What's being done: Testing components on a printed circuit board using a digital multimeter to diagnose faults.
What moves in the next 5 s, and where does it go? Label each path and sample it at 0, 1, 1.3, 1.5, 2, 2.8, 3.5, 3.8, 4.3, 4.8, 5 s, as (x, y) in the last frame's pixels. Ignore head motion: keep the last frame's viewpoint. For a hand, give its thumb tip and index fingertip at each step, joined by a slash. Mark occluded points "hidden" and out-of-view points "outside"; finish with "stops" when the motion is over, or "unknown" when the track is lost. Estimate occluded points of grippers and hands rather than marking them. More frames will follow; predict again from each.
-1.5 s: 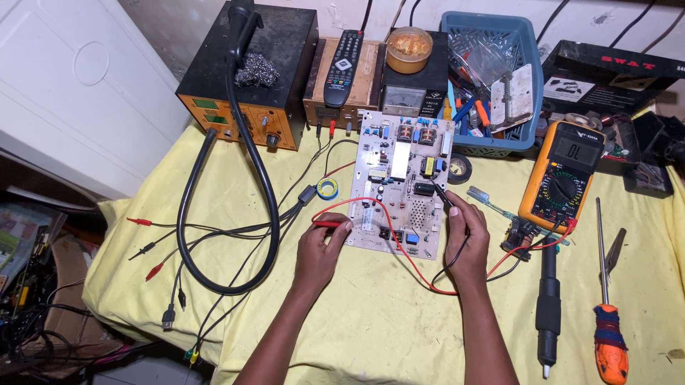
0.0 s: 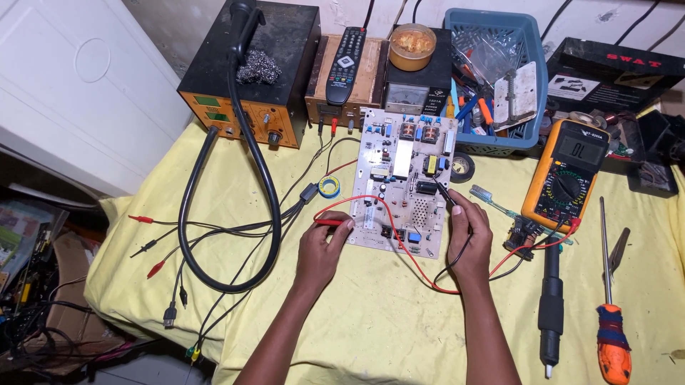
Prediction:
black multimeter probe: (445, 194) (446, 193) (445, 193) (447, 194) (425, 206) (426, 205) (424, 205) (417, 204) stops
right hand: (458, 208)/(451, 190) (459, 208)/(451, 190) (458, 207)/(451, 190) (459, 207)/(451, 191) (438, 215)/(427, 200) (439, 214)/(427, 200) (436, 215)/(427, 200) (424, 217)/(418, 199) stops

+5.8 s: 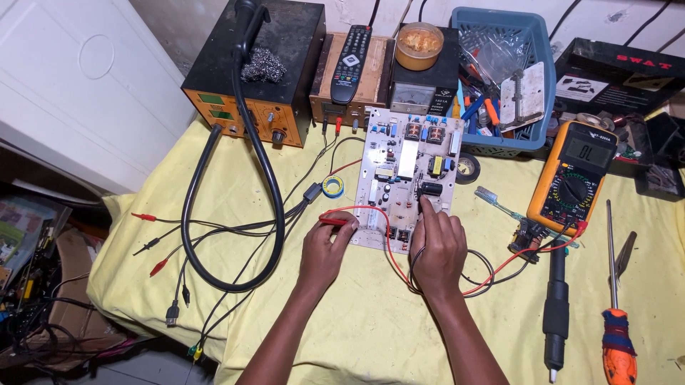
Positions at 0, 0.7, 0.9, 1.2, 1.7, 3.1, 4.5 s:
black multimeter probe: (420, 205) (422, 181) (401, 157) (394, 155) stops
right hand: (425, 218)/(422, 199) (427, 203)/(426, 188) (409, 171)/(406, 159) (405, 155)/(398, 148) stops

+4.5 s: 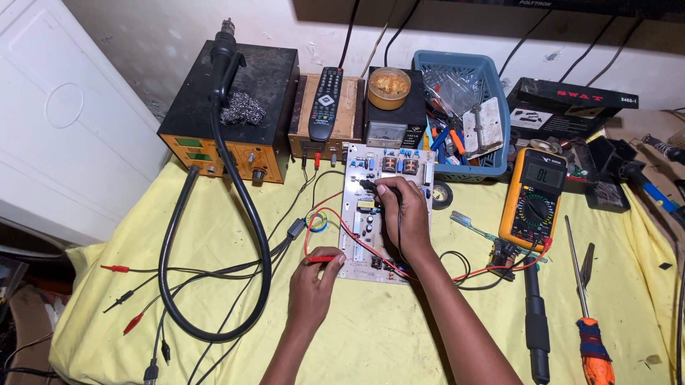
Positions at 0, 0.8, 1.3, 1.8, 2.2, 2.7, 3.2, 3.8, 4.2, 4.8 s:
black multimeter probe: (372, 187) (385, 163) (385, 162) (441, 176) (452, 230) (442, 232) stops
right hand: (382, 187)/(375, 184) (391, 158)/(386, 159) (392, 158)/(387, 161) (446, 185)/(447, 177) (460, 234)/(450, 228) (450, 245)/(440, 231) (451, 249)/(440, 235) stops

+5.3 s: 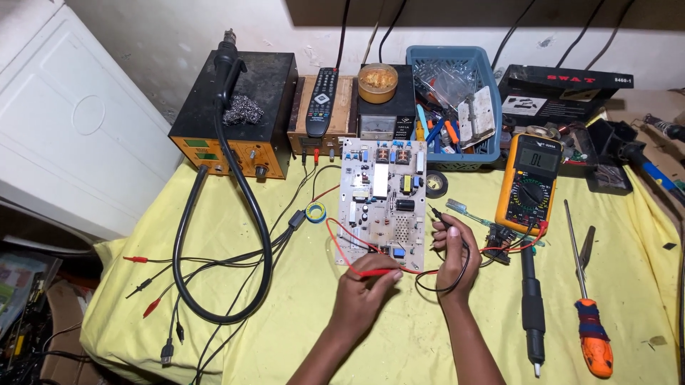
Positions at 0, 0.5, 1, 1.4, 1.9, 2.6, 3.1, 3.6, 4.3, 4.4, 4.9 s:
red multimeter probe: (376, 273) (398, 265) (403, 267) stops
black multimeter probe: (441, 218) (442, 218) (441, 218) (441, 220) (446, 228) (443, 200) (437, 200) (437, 200) (433, 205) stops
left hand: (398, 272)/(400, 271) (414, 266)/(412, 266) (415, 269)/(415, 269) stops
right hand: (454, 228)/(442, 217) (454, 229)/(442, 218) (455, 229)/(443, 217) (454, 227)/(440, 218) (461, 232)/(448, 225) (453, 196)/(444, 197) (445, 198)/(437, 196) (445, 199)/(437, 197) (442, 202)/(433, 201) stops

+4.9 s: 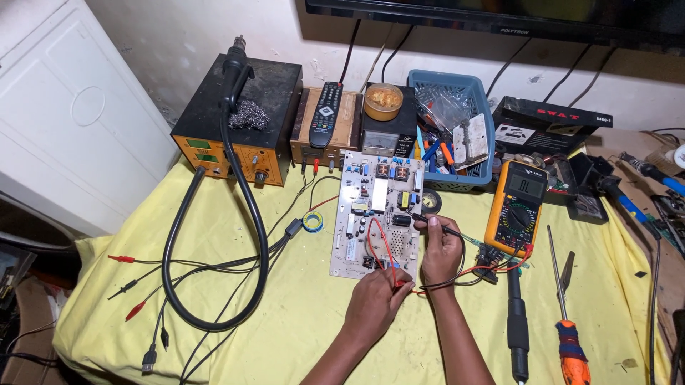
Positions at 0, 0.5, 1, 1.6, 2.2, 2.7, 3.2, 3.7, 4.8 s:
black multimeter probe: (428, 221) (427, 221) (429, 190) (420, 187) (416, 187) (427, 171) (423, 171) (423, 173) (406, 164)
right hand: (436, 218)/(427, 217) (435, 219)/(427, 217) (437, 188)/(427, 184) (425, 186)/(419, 181) (417, 188)/(413, 180) (433, 170)/(426, 167) (429, 167)/(424, 166) (430, 169)/(423, 171) (408, 161)/(404, 161)

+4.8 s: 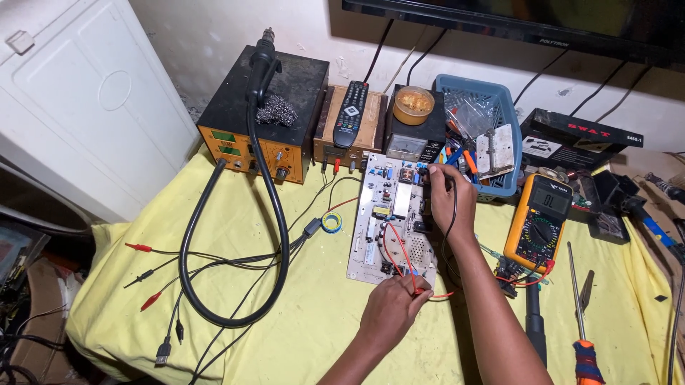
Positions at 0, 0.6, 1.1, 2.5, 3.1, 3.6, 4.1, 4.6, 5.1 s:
black multimeter probe: (430, 171) (430, 172) (432, 170) (404, 170) (400, 171) (388, 173) (385, 181) (384, 183) (379, 189)
right hand: (434, 168)/(427, 168) (434, 169)/(426, 169) (436, 166)/(428, 167) (407, 168)/(398, 168) (403, 168)/(397, 167) (391, 172)/(386, 167) (387, 181)/(381, 175) (389, 183)/(381, 178) (382, 188)/(376, 181)

